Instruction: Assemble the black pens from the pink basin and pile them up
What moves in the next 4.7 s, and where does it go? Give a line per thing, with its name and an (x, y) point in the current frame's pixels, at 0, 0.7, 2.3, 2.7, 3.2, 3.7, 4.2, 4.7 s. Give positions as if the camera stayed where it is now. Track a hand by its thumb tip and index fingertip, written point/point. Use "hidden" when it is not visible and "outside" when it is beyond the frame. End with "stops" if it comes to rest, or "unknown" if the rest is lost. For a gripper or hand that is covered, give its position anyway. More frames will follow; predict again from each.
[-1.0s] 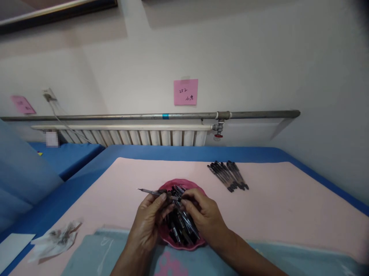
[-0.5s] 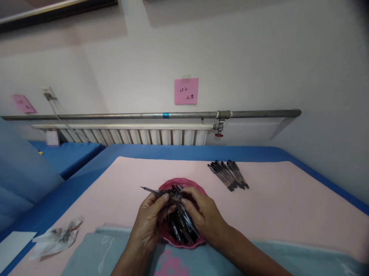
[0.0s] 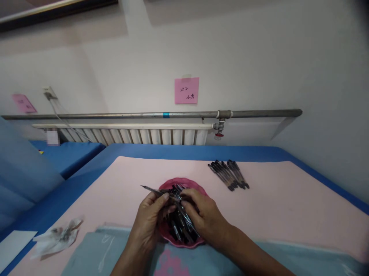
black pen with clear barrel: (165, 195) (165, 198) (191, 184) (190, 184) (188, 185) (173, 205) stops
right hand: (185, 203)/(177, 196) (183, 209)/(178, 204) (192, 189)/(190, 188) (191, 190)/(189, 188) (190, 192)/(186, 189) (183, 213)/(176, 214) (183, 213)/(176, 214) (181, 215)/(176, 219)

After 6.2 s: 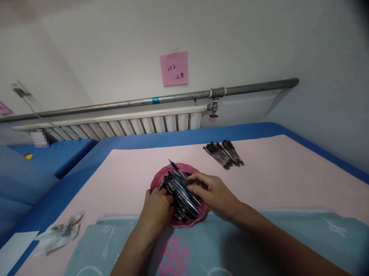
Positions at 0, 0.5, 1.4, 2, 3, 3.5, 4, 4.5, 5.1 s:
black pen with clear barrel: (184, 178) (184, 178) (176, 194) stops
black pen tip piece: hidden hidden (149, 177) (155, 177) (155, 177) (156, 177) (156, 176) (157, 179) (159, 178)
left hand: (172, 205)/(177, 210) (174, 208)/(176, 211) (151, 178)/(150, 175) (158, 176)/(156, 176) (158, 175)/(155, 177) (160, 176)/(157, 178) (157, 175)/(158, 177) (161, 177)/(159, 179) (159, 174)/(163, 175)
right hand: (189, 186)/(185, 185) (189, 187)/(184, 186) (184, 203)/(179, 204) stops

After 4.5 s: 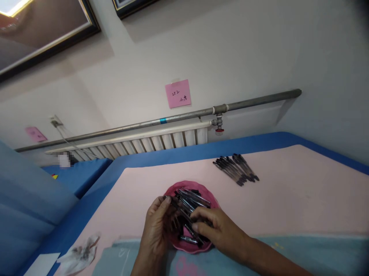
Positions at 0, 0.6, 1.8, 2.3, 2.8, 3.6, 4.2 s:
black pen with clear barrel: (186, 215) (186, 214) (186, 216) (196, 197) (197, 196) (196, 207) (193, 216)
pen cap: hidden hidden hidden hidden hidden (163, 203) (172, 213)
left hand: (172, 197)/(171, 199) (170, 193)/(174, 194) (172, 198)/(170, 198) (188, 223)/(185, 221) unknown
right hand: (194, 226)/(193, 228) (194, 224)/(192, 227) (193, 224)/(193, 224) (201, 203)/(199, 203) (200, 202)/(199, 202) (205, 210)/(197, 212) (203, 218)/(198, 221)

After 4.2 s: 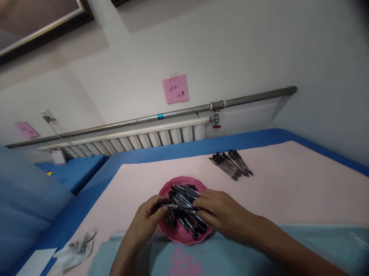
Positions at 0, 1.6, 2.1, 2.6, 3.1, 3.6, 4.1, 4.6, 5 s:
black pen with clear barrel: (189, 209) (221, 171) stops
left hand: (169, 205)/(172, 205) (175, 200)/(178, 197) (175, 200)/(179, 198) (184, 212)/(188, 200) (175, 209)/(178, 207) (174, 196)/(175, 200) (173, 196)/(173, 200) (174, 196)/(174, 201) (174, 198)/(177, 199)
right hand: (199, 210)/(194, 214) (199, 209)/(198, 211) (201, 206)/(197, 209) (191, 204)/(185, 205) (201, 218)/(196, 222) (195, 203)/(191, 208) (195, 206)/(195, 207) (199, 205)/(193, 207) (196, 200)/(191, 202)

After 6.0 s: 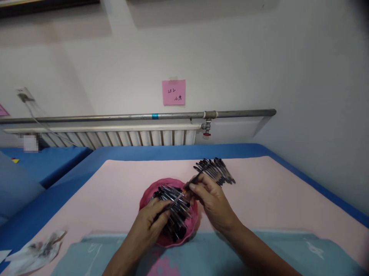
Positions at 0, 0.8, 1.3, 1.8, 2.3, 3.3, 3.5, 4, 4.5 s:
black pen with clear barrel: (175, 201) (153, 196) (154, 196) (155, 197) (160, 202) (172, 208) (172, 210) (171, 207) (150, 201)
left hand: (170, 209)/(179, 201) (158, 195)/(161, 189) (158, 195)/(161, 189) (159, 197)/(162, 190) (165, 200)/(171, 193) (170, 202)/(172, 215) (174, 205)/(178, 206) (175, 203)/(178, 196) (153, 190)/(153, 200)
right hand: (189, 183)/(191, 185) (186, 222)/(182, 232) (183, 232)/(182, 241) (188, 236)/(184, 243) (181, 216)/(177, 218) (185, 190)/(187, 182) (183, 194)/(185, 183) (178, 201)/(178, 188) (187, 194)/(185, 195)

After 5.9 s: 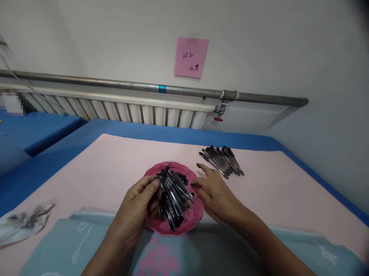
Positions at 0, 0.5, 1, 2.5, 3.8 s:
black pen with clear barrel: (159, 184) (162, 184) (172, 190) (183, 194) (162, 184)
left hand: (163, 178)/(163, 184) (166, 181)/(167, 183) (178, 188)/(171, 195) (185, 190)/(178, 209) (157, 177)/(154, 175)
right hand: (198, 186)/(189, 186) (196, 189)/(190, 190) (184, 197)/(178, 194) (193, 182)/(193, 172) (185, 193)/(188, 192)

